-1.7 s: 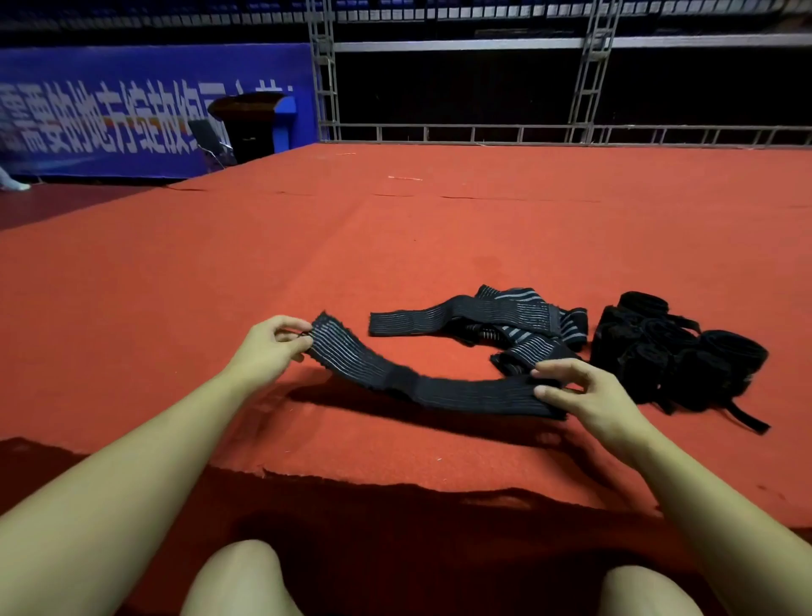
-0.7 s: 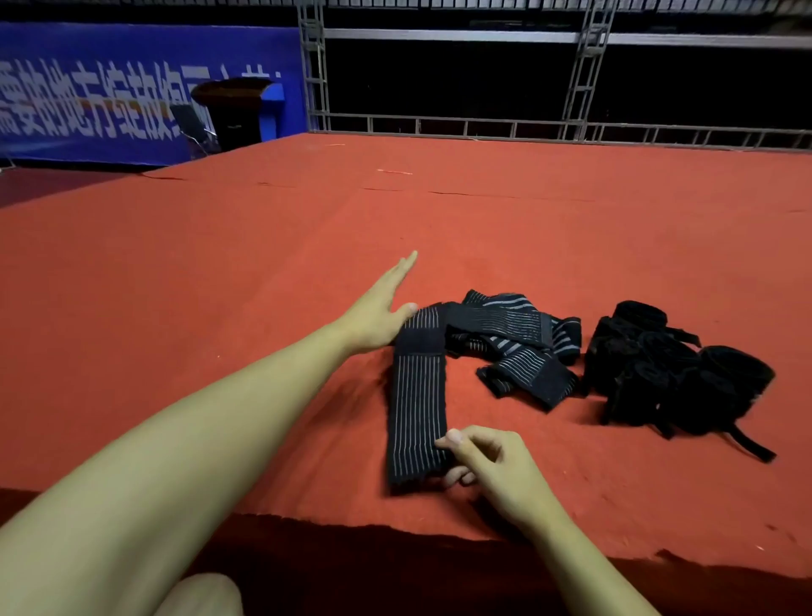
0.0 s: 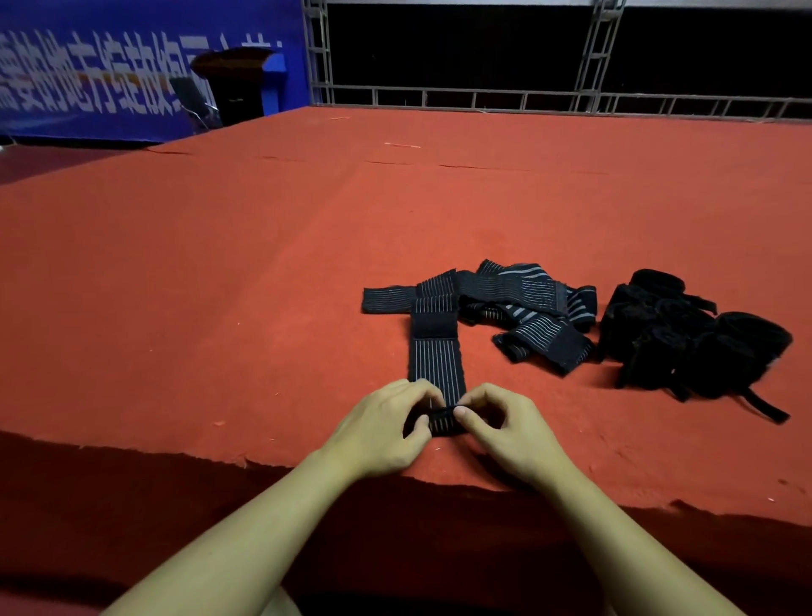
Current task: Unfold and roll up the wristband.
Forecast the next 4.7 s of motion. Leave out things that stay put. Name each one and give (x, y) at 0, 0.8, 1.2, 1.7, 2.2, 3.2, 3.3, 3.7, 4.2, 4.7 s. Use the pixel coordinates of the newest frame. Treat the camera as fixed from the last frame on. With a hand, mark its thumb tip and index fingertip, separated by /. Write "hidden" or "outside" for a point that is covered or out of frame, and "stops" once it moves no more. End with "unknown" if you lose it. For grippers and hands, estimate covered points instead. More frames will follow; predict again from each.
left hand: (427, 417)/(438, 405) (436, 418)/(434, 419) (429, 412)/(435, 406) (434, 415)/(432, 405) (432, 417)/(435, 413) (439, 417)/(436, 403) (439, 416)/(437, 401) (439, 410)/(435, 401) (439, 414)/(437, 381) (430, 400)/(425, 398)
right hand: (458, 412)/(462, 413) (443, 434)/(453, 424) (452, 412)/(459, 413) (452, 425)/(445, 403) (458, 421)/(457, 419) (448, 413)/(447, 406) (450, 410)/(447, 405) (453, 405)/(462, 404) (452, 413)/(452, 390) (463, 403)/(461, 392)

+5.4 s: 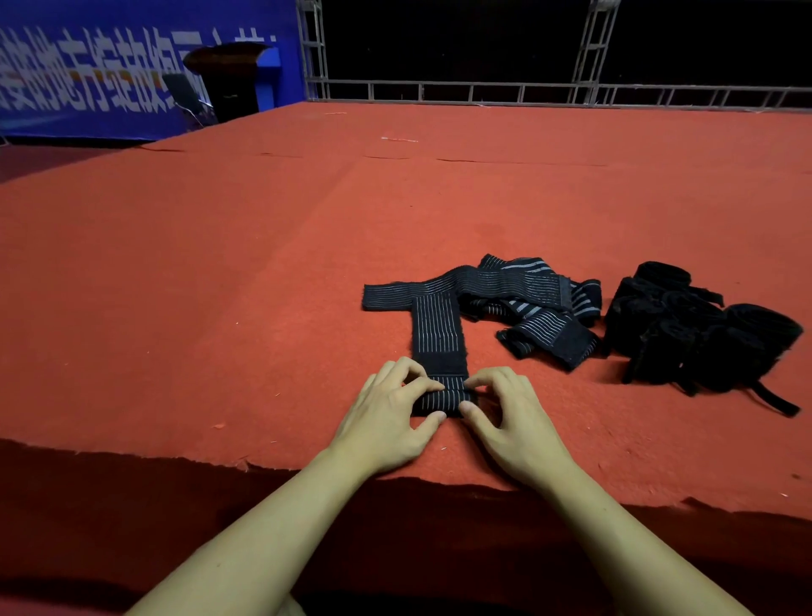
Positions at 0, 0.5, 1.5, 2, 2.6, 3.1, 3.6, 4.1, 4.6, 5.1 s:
black pinstriped wristband: (440, 363) (442, 377) (442, 378) (443, 381) (442, 373) (442, 379) (440, 378) (442, 393) (443, 390) (440, 386)
left hand: (444, 412)/(440, 387) (441, 400)/(440, 394) (443, 407)/(445, 381) (441, 405)/(443, 382) (438, 393)/(446, 375) (444, 404)/(443, 367) (438, 388)/(435, 372) (437, 388)/(442, 376) (427, 375)/(431, 371) (433, 390)/(433, 362)
right hand: (462, 406)/(465, 389) (467, 396)/(457, 390) (456, 407)/(456, 386) (465, 389)/(454, 390) (453, 372)/(472, 379) (462, 384)/(462, 381) (450, 390)/(454, 368) (452, 385)/(447, 386) (439, 408)/(446, 373) (442, 400)/(445, 373)

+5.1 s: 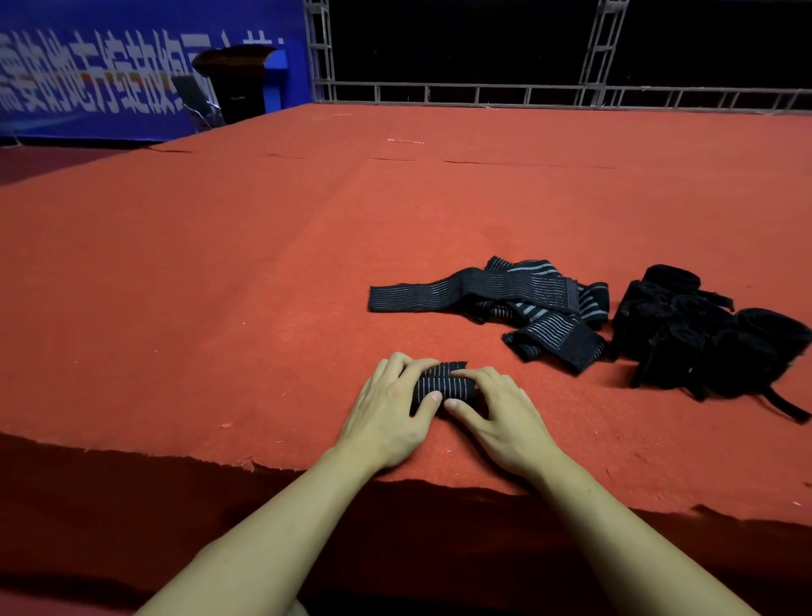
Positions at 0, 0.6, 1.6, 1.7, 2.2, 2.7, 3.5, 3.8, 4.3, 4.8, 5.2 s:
black pinstriped wristband: (445, 387) (444, 398) (455, 397) (472, 385) (635, 367) (705, 381) stops
black pinstriped wristband: (557, 340) (557, 340) (557, 340) (557, 340) (557, 340) (557, 340) (557, 340) (526, 337) (476, 344) (503, 335) (491, 353)
left hand: (439, 392)/(439, 363) (429, 376)/(430, 389) (443, 380)/(447, 389) (454, 374)/(455, 388) (487, 373)/(466, 361) (489, 376)/(466, 364) (489, 374)/(467, 365) (482, 355)/(471, 364) (453, 343)/(465, 352) (406, 307)/(399, 308) (465, 354)/(471, 364)
right hand: (447, 402)/(451, 374) (452, 391)/(459, 392) (463, 395)/(472, 364) (474, 382)/(486, 351) (611, 367)/(639, 348) (680, 367)/(727, 358) (542, 359)/(545, 359) (538, 319)/(534, 321) (538, 263)/(496, 287) (523, 295)/(512, 299) (494, 326)/(503, 306)

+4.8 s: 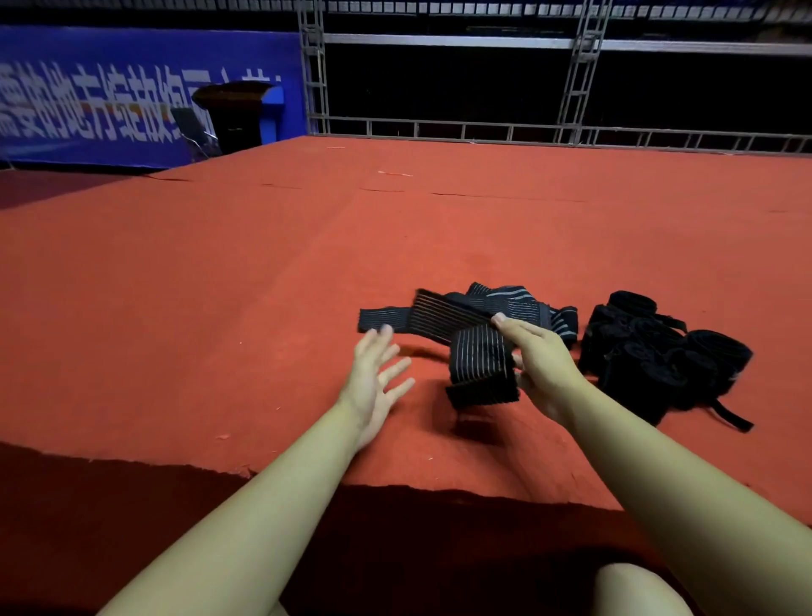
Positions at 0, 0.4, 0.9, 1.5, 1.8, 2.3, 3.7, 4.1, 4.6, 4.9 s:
black pinstriped wristband: (477, 353) (466, 370) (450, 362) (425, 374) (411, 391) (413, 388) (406, 386) stops
black pinstriped wristband with velcro patch: (400, 319) (400, 319) (400, 319) (400, 319) (400, 319) (400, 319) (400, 319) (436, 288) (378, 311) (379, 341)
left hand: (391, 328)/(385, 329) (443, 370)/(450, 380) (425, 364)/(409, 353) (339, 356)/(334, 344) (318, 370)/(314, 360) (310, 371)/(305, 362) (398, 377)/(366, 354) (393, 364)/(371, 347) (385, 303)/(388, 311) (391, 323)/(407, 329)
right hand: (493, 318)/(485, 322) (469, 345)/(477, 328) (477, 346)/(478, 334) (501, 359)/(519, 343) (504, 375)/(520, 374) (516, 380)/(534, 374) (526, 318)/(533, 310) (489, 281)/(486, 269) (405, 345)/(393, 347) (404, 316)/(403, 295)

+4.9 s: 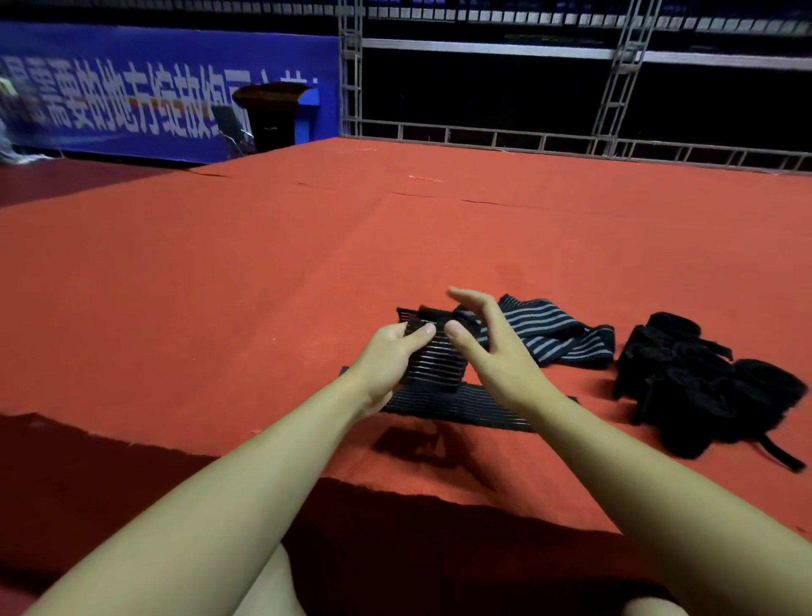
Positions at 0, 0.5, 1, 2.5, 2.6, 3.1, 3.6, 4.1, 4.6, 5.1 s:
black pinstriped wristband with velcro patch: (434, 352) (404, 341) (427, 344) (443, 334) (453, 346) (445, 387) (439, 398) stops
left hand: (430, 331)/(446, 339) (330, 299)/(345, 316) (447, 342)/(396, 327) (427, 316)/(415, 309) (416, 321)/(410, 320) (356, 335)/(350, 354) (342, 363)/(343, 367) (338, 367)/(341, 365) (343, 370)/(339, 368) (371, 382)/(356, 353)
right hand: (448, 326)/(445, 304) (491, 349)/(482, 348) (471, 332)/(440, 355) (445, 322)/(437, 330) (467, 333)/(463, 338) (538, 395)/(544, 404) (559, 392)/(571, 383) (566, 403)/(566, 402) (567, 407)/(574, 409) (530, 407)/(541, 383)

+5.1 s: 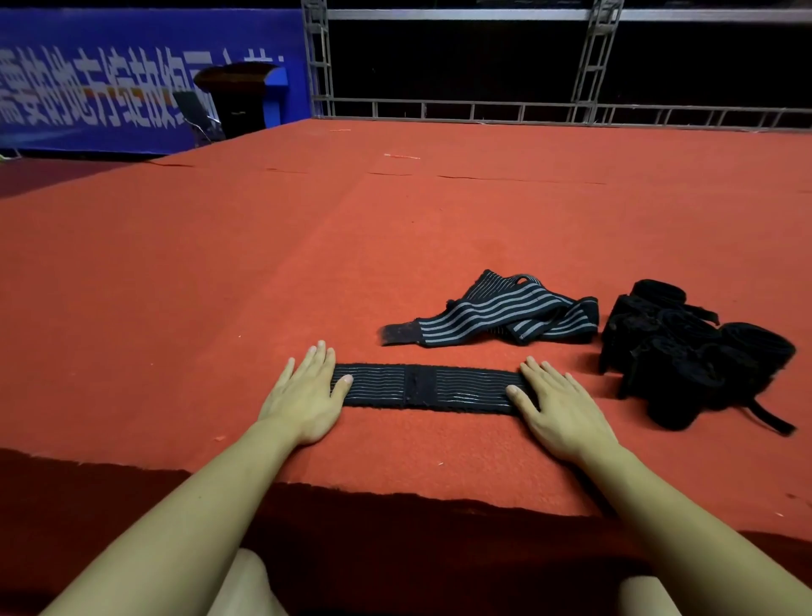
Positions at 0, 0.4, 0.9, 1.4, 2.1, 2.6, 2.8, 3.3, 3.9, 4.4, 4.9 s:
black pinstriped wristband with velcro patch: (420, 386) (420, 386) (421, 387) (413, 350) (415, 327) (432, 336) (429, 338) stops
left hand: (345, 374)/(327, 345) (337, 367)/(318, 342) (320, 369)/(317, 347) (303, 316)/(304, 319) (397, 223)/(400, 218) (420, 348)/(426, 338) (418, 401)/(425, 399) (424, 423)/(422, 422) (427, 428)/(427, 417) (422, 408)/(420, 406) (422, 404)/(420, 398)
right hand: (512, 388)/(523, 362) (523, 381)/(551, 376) (536, 389)/(545, 371) (571, 343)/(547, 357) (477, 384)/(455, 408) (437, 422)/(433, 408) (442, 417)/(440, 406) (442, 423)/(445, 429) (441, 421)/(445, 422) (448, 406)/(455, 407) (441, 416)/(445, 402)

